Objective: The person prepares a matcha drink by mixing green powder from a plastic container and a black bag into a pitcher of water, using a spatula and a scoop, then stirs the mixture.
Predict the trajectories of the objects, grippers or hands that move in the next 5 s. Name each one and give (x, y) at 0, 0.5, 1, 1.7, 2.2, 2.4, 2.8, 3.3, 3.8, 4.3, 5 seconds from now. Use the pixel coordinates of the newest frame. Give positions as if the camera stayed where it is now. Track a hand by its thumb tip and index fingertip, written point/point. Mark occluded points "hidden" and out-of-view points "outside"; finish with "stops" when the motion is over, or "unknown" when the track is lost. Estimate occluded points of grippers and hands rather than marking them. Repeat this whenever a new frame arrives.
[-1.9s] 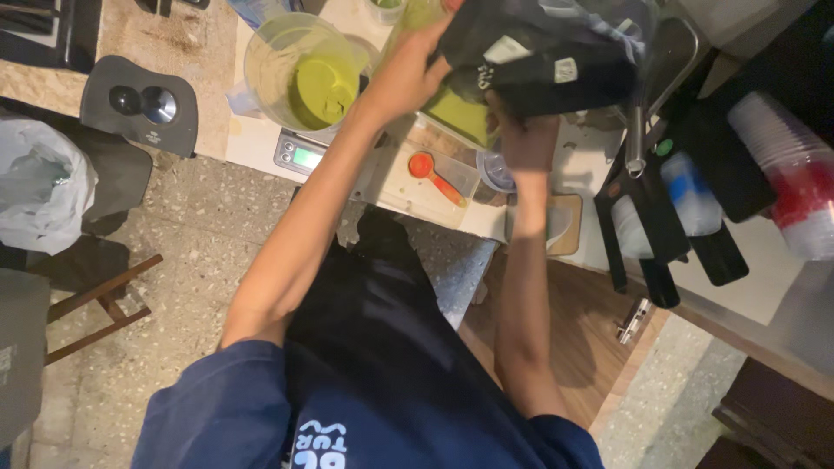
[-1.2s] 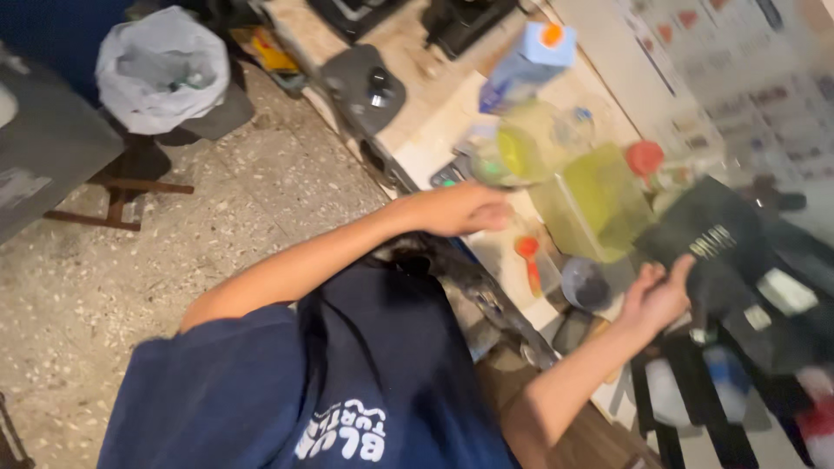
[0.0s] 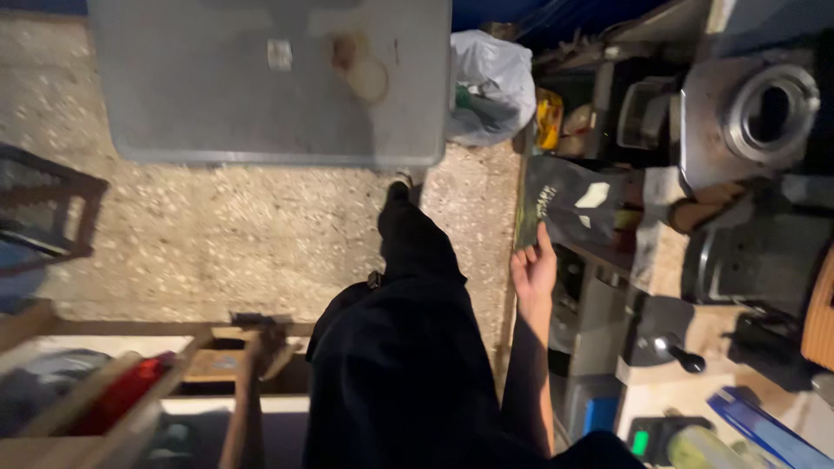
black powder bag: (573, 206) (449, 76) (489, 102) stops
orange measuring scoop: (610, 468) (610, 468) (610, 468) (556, 422) outside (589, 463) (557, 462) (565, 465) outside (559, 465) outside
left hand: (302, 328)/(300, 316) (266, 294)/(276, 303) (315, 229)/(308, 235) (488, 360)/(476, 355) (515, 386)/(508, 385) (532, 376)/(526, 379) (527, 368)/(536, 370) (580, 412)/(575, 416) (574, 408)/(566, 411) (582, 423)/(579, 427) (522, 370)/(518, 372)
right hand: (542, 227)/(539, 245) (467, 56)/(450, 57) (477, 367)/(473, 356) outside outside outside outside outside outside outside outside

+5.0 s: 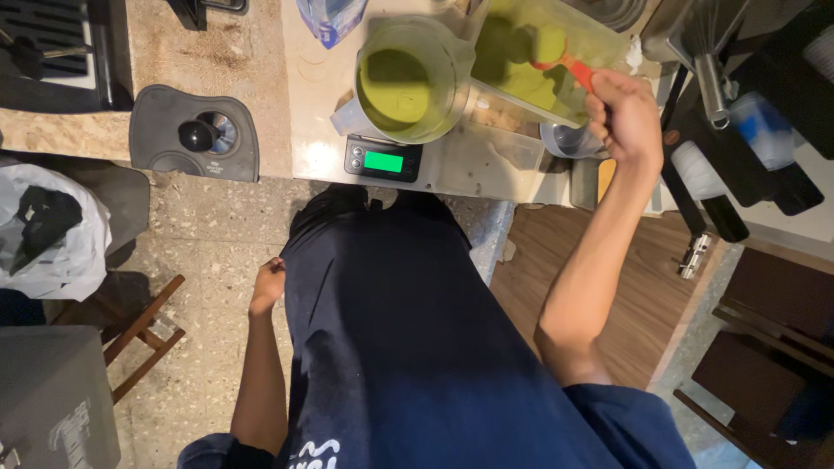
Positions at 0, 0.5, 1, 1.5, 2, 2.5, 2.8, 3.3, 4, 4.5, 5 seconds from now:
orange measuring scoop: (562, 56) (446, 84) (483, 64) (508, 55) (520, 46) (561, 50) (569, 49) (449, 78) (438, 81) (437, 88) (460, 93)
right hand: (599, 74)/(583, 77) (496, 131)/(484, 118) (542, 99)/(526, 81) (545, 53)/(541, 48) (579, 43)/(567, 48) (614, 54)/(603, 56) (624, 57)/(612, 55) (512, 97)/(508, 86) (499, 96)/(494, 86) (487, 111)/(478, 95) (497, 121)/(487, 105)

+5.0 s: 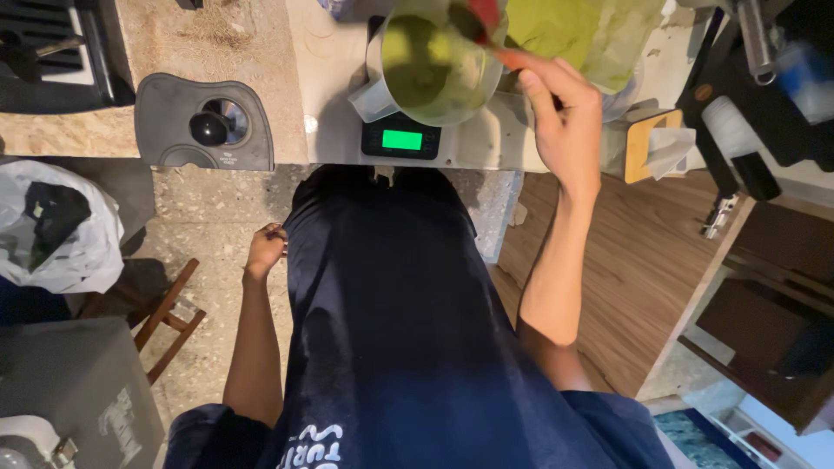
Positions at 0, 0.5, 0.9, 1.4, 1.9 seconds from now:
orange measuring scoop: (487, 31) (515, 38) (521, 45) (465, 51) (532, 44)
right hand: (523, 72)/(512, 52) (547, 77)/(534, 61) (547, 98)/(542, 78) (495, 104)/(493, 81) (554, 95)/(534, 71)

